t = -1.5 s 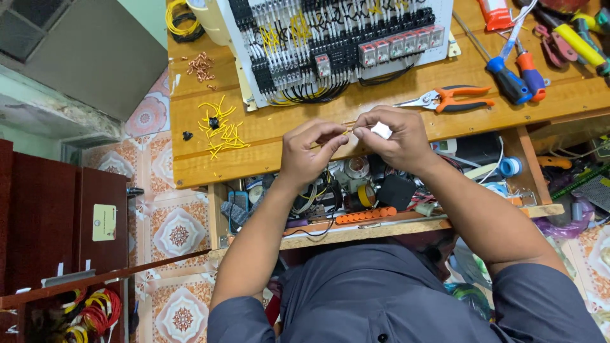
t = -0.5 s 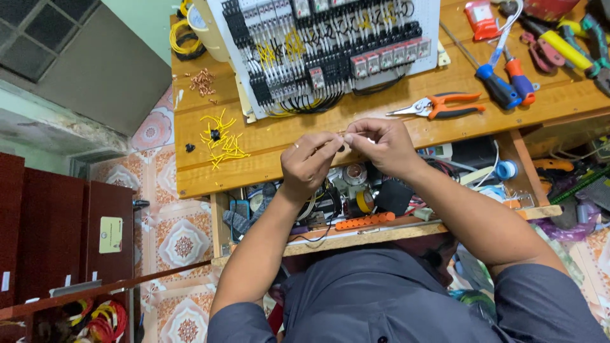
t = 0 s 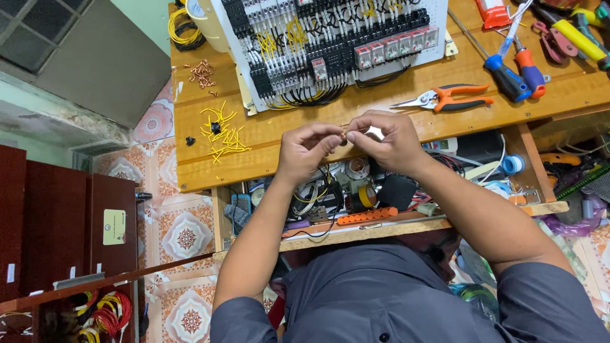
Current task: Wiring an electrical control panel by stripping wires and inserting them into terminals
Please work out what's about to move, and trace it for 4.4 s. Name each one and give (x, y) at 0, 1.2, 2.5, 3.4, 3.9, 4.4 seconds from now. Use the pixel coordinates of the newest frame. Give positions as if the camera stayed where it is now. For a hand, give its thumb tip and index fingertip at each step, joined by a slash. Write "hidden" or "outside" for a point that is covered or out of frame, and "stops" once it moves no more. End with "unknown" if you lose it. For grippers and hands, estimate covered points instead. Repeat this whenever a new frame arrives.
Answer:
left hand: (340, 138)/(341, 128) (340, 144)/(342, 140) (341, 138)/(344, 134) (333, 127)/(335, 126) (343, 137)/(343, 132) (332, 128)/(332, 124)
right hand: (348, 135)/(347, 132) (346, 141)/(346, 138) (355, 124)/(356, 125) (344, 138)/(344, 133) (350, 129)/(350, 130) (341, 134)/(341, 131)

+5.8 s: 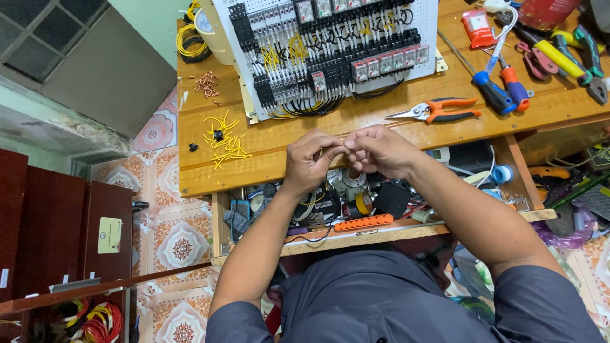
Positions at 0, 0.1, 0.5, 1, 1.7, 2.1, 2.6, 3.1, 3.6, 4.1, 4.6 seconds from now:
left hand: (347, 146)/(346, 144) (347, 146)/(345, 145) (335, 138)/(335, 136) (337, 137)/(337, 136) (331, 134)/(330, 134) (338, 141)/(339, 140) (339, 142)/(338, 142) (337, 139)/(338, 138) (338, 137)/(337, 134) (343, 143)/(342, 136) (342, 142)/(342, 136)
right hand: (347, 145)/(346, 150) (348, 144)/(346, 149) (343, 139)/(339, 133) (343, 138)/(338, 141) (342, 148)/(341, 121) (343, 143)/(342, 142) (345, 139)/(348, 146) (341, 138)/(337, 137) (345, 136)/(344, 137) (349, 129)/(349, 131) (352, 133)/(349, 135)

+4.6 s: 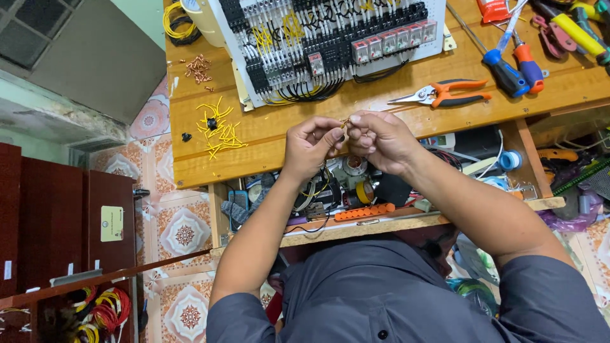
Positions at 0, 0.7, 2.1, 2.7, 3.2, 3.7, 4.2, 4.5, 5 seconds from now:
orange-handled snips: (438, 94) (438, 94) (352, 106) (350, 112) (349, 117) (355, 141) (351, 159) (384, 120) (394, 105)
short yellow wire: (339, 130) (315, 113) (293, 107) (307, 110) (309, 112) (303, 145) (300, 152) (299, 127) (315, 130)
small twisted copper wire bundle: (345, 122) (323, 102) (298, 98) (313, 101) (315, 102) (313, 106) (312, 109) (312, 111) (327, 116)
left hand: (341, 129)/(341, 123) (321, 116)/(320, 112) (292, 108)/(293, 104) (305, 112)/(306, 108) (309, 114)/(310, 110) (312, 133)/(322, 100) (316, 134)/(323, 141) (303, 108)/(312, 110) (323, 114)/(327, 115)
right hand: (351, 119)/(348, 122) (434, 121)/(433, 79) (355, 122)/(344, 99) (343, 125)/(334, 104) (344, 132)/(339, 113) (347, 157)/(338, 150) (348, 180)/(321, 159) (380, 140)/(370, 110) (375, 121)/(376, 91)

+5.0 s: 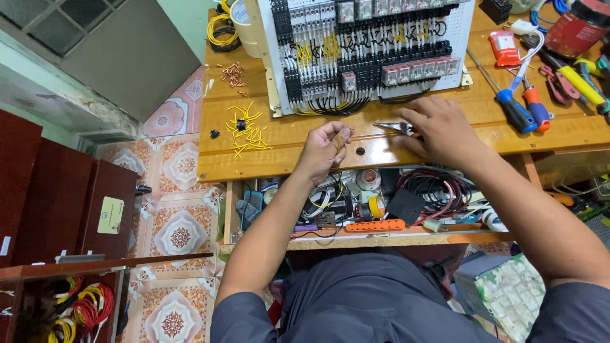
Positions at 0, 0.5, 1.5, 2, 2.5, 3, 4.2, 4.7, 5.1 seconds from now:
orange-handled snips: (410, 130) (420, 136) (420, 136) (420, 136) (420, 136) (420, 136) (414, 128) (398, 117) (396, 120)
short yellow wire: (338, 142) (342, 153) (357, 161) hidden hidden hidden (364, 106) (347, 96) (370, 96)
small twisted copper wire bundle: (351, 131) (360, 141) (362, 137) (366, 127) (218, 72) hidden hidden hidden hidden
left hand: (348, 128)/(351, 129) (356, 139)/(359, 143) (358, 139)/(360, 137) (355, 132)/(344, 106) (344, 143)/(343, 141) (331, 146)/(338, 139) (362, 115)/(363, 115) (343, 107)/(343, 103) (365, 107)/(366, 103)
right hand: (395, 140)/(398, 113) (366, 146)/(364, 141) (365, 138)/(361, 137) (368, 119)/(367, 119) (241, 77)/(239, 77) (217, 83)/(210, 81) (417, 137)/(422, 118) (414, 126)/(400, 114) (395, 136)/(389, 113)

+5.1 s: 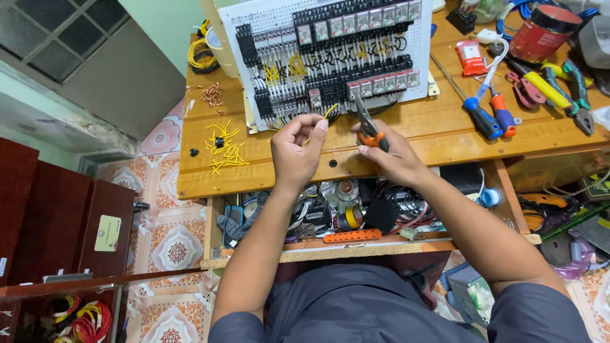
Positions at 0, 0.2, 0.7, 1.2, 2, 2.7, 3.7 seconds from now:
orange-handled snips: (370, 131) (374, 132) (367, 137) (365, 142) (366, 145) (370, 138) (359, 181)
short yellow wire: (328, 112) (336, 109) (356, 114) (359, 115) (355, 121) (344, 145) (291, 147)
left hand: (324, 123)/(325, 119) (334, 115)/(336, 113) (348, 121)/(351, 119) (351, 124)/(354, 122) (376, 149)/(348, 143) (366, 139)/(329, 157) (301, 133)/(299, 133)
right hand: (359, 148)/(353, 126) (360, 149)/(356, 115) (363, 150)/(359, 120) (360, 157)/(356, 127) (365, 156)/(356, 129) (368, 158)/(359, 131) (361, 193)/(334, 178)

